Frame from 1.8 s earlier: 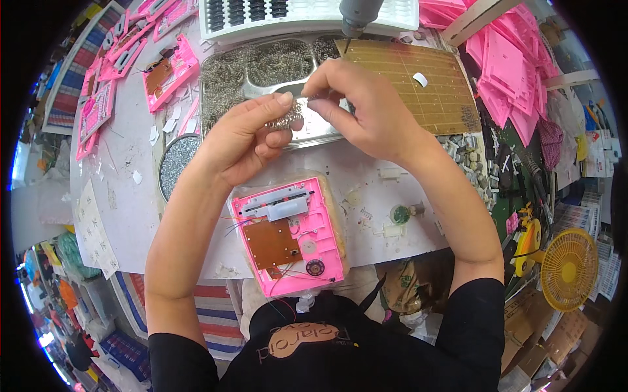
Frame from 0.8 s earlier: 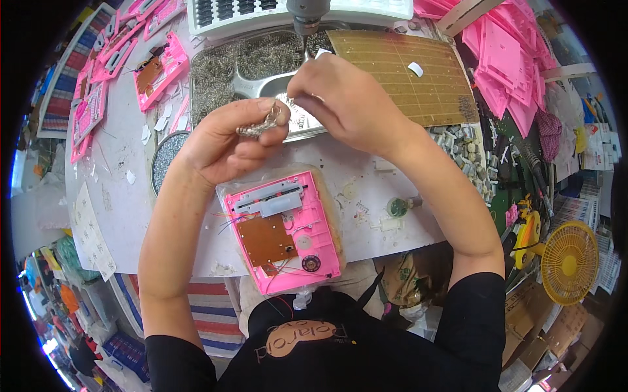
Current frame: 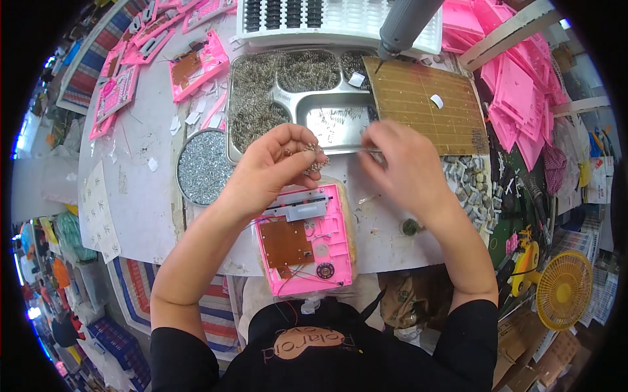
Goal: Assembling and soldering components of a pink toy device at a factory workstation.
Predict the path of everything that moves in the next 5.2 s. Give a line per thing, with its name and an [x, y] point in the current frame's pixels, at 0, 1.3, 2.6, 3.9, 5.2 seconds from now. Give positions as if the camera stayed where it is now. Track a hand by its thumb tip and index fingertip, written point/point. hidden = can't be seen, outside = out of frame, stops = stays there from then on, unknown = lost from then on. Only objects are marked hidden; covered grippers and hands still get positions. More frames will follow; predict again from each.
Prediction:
tangled clump of metal springs: [312, 163] [317, 159] [302, 145] [312, 142] [307, 133]
left hand: [311, 154]/[315, 141] [337, 158]/[334, 155] [314, 121]/[312, 145] [330, 140]/[324, 148] [320, 139]/[318, 124]
right hand: [363, 159]/[374, 149] [343, 142]/[350, 159] [348, 132]/[348, 128] [338, 119]/[350, 129] [326, 129]/[335, 150]

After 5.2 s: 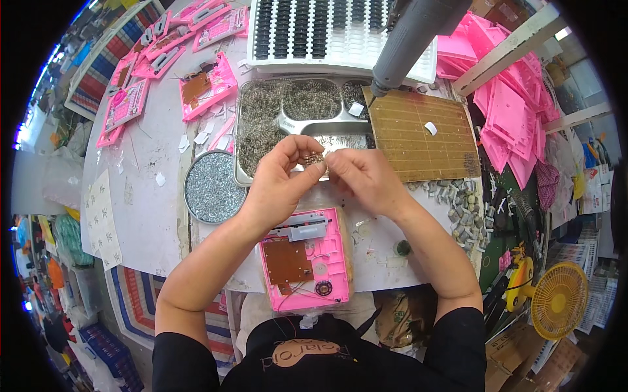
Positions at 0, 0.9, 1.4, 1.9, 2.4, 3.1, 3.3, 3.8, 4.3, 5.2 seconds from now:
tangled clump of metal springs: [311, 160] [315, 167] [322, 156] [327, 167] [328, 141] [316, 162] [327, 156] [355, 167] [355, 176] hidden
left hand: [322, 166]/[321, 151] [318, 158]/[322, 158] [329, 163]/[331, 154] [320, 159]/[331, 164] [324, 136]/[330, 141] [330, 168]/[329, 165] [336, 162]/[336, 160] [328, 154]/[331, 144] [329, 167]/[324, 151] [333, 155]/[326, 151]
right hand: [329, 156]/[335, 176] [344, 149]/[345, 145] [337, 146]/[342, 164] [340, 160]/[340, 153] [344, 128]/[347, 136] [336, 144]/[345, 145] [333, 150]/[340, 167] [355, 131]/[355, 169] [335, 145]/[342, 172] [339, 137]/[342, 171]

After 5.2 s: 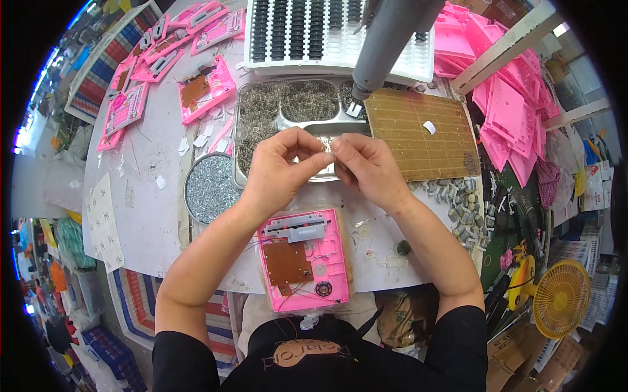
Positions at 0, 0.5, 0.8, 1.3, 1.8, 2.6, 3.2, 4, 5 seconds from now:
left hand: [329, 156]/[323, 152] [322, 167]/[323, 179] [330, 152]/[331, 163] [333, 138]/[316, 172] [347, 157]/[348, 171] [332, 166]/[336, 187] [330, 164]/[321, 172] [318, 154]/[301, 186] [330, 134]/[312, 173]
right hand: [335, 138]/[339, 172] [335, 163]/[338, 158] [348, 150]/[345, 143] [346, 164]/[338, 155] [357, 142]/[340, 127] [340, 162]/[348, 169] [343, 150]/[348, 160] [340, 171]/[341, 163] [350, 166]/[350, 158]

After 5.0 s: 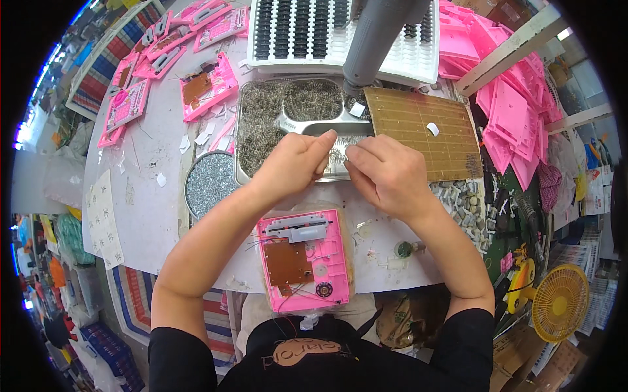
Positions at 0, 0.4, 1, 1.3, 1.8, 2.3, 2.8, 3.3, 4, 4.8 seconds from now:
white plastic bracket: hidden hidden hidden hidden [396, 211] [396, 211] [348, 299] [348, 294] [389, 277] [323, 269]
left hand: [332, 134]/[314, 173] [345, 147]/[339, 148] [339, 138]/[316, 167] [341, 146]/[316, 169] [244, 226]/[247, 221] [272, 277]/[278, 267] [328, 309]/[334, 299] [323, 305]/[325, 294] [333, 256]/[328, 246] [304, 262]/[304, 260]
right hand: [352, 166]/[352, 159] [355, 164]/[356, 162] [351, 164]/[356, 160] [352, 158]/[350, 153] [464, 208]/[467, 199] [419, 216]/[415, 206] [352, 300]/[357, 284] [349, 293]/[360, 280] [397, 282]/[384, 265] [352, 280]/[340, 267]

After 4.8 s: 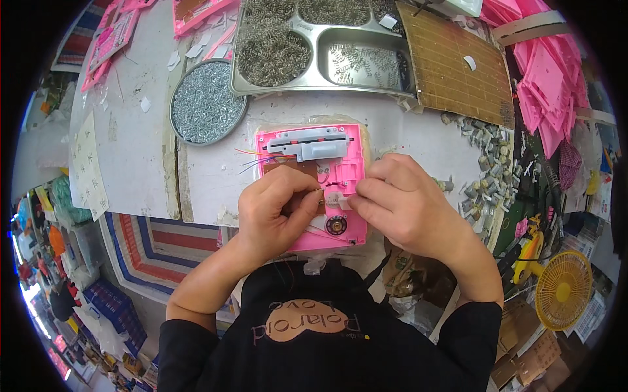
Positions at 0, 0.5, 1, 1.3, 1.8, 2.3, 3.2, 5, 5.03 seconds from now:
small silver motor: [445, 186] [445, 186] [446, 182] [416, 236] [421, 254] [436, 250] [427, 243] [438, 253] [441, 251]
left hand: [314, 190]/[314, 186] [314, 192]/[314, 189] [321, 195]/[328, 180] [413, 238]/[422, 220] [488, 97]/[481, 89] [494, 110]/[490, 103] [489, 105]/[487, 99] [501, 110]/[503, 102] [501, 109]/[503, 102]
right hand: [372, 217]/[360, 200] [353, 211]/[343, 196] [455, 189]/[457, 174] [413, 248]/[420, 229] [418, 274]/[416, 231] [432, 270]/[432, 233] [422, 262]/[423, 225] [434, 272]/[438, 233] [436, 268]/[442, 229]

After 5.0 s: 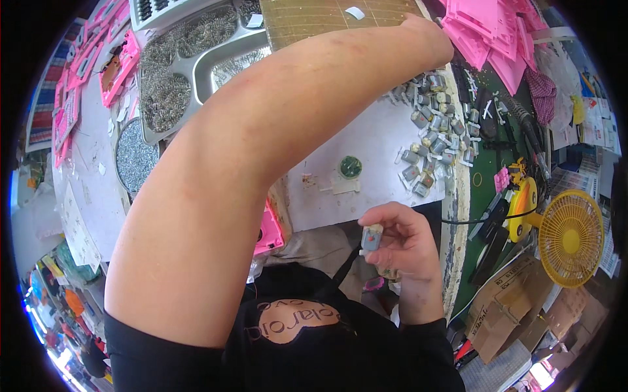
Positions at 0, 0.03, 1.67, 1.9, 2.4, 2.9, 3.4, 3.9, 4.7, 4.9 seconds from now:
small silver motor: [371, 238] [374, 235] [280, 214] [279, 221] [263, 237] [269, 186] [251, 179] [265, 182] hidden hidden
thin colored wires: hidden hidden [165, 199] [165, 199] [165, 199] [198, 197] [195, 205] [188, 197] [194, 205] [187, 207]
left hand: [432, 55]/[435, 46] [431, 54]/[434, 47] [268, 236]/[258, 214] [268, 236]/[258, 219] [255, 240]/[244, 231] [200, 210]/[194, 203] [216, 221]/[205, 216] [243, 231]/[241, 223] [207, 216]/[199, 212] [205, 215]/[196, 210]
right hand: [367, 261]/[362, 216] [370, 256]/[367, 211] [283, 235]/[270, 197] [282, 239]/[272, 205] [283, 249]/[257, 240] [280, 200]/[261, 181] [263, 186]/[252, 168] [277, 189]/[266, 171] [226, 195]/[221, 186] [216, 198]/[210, 188]

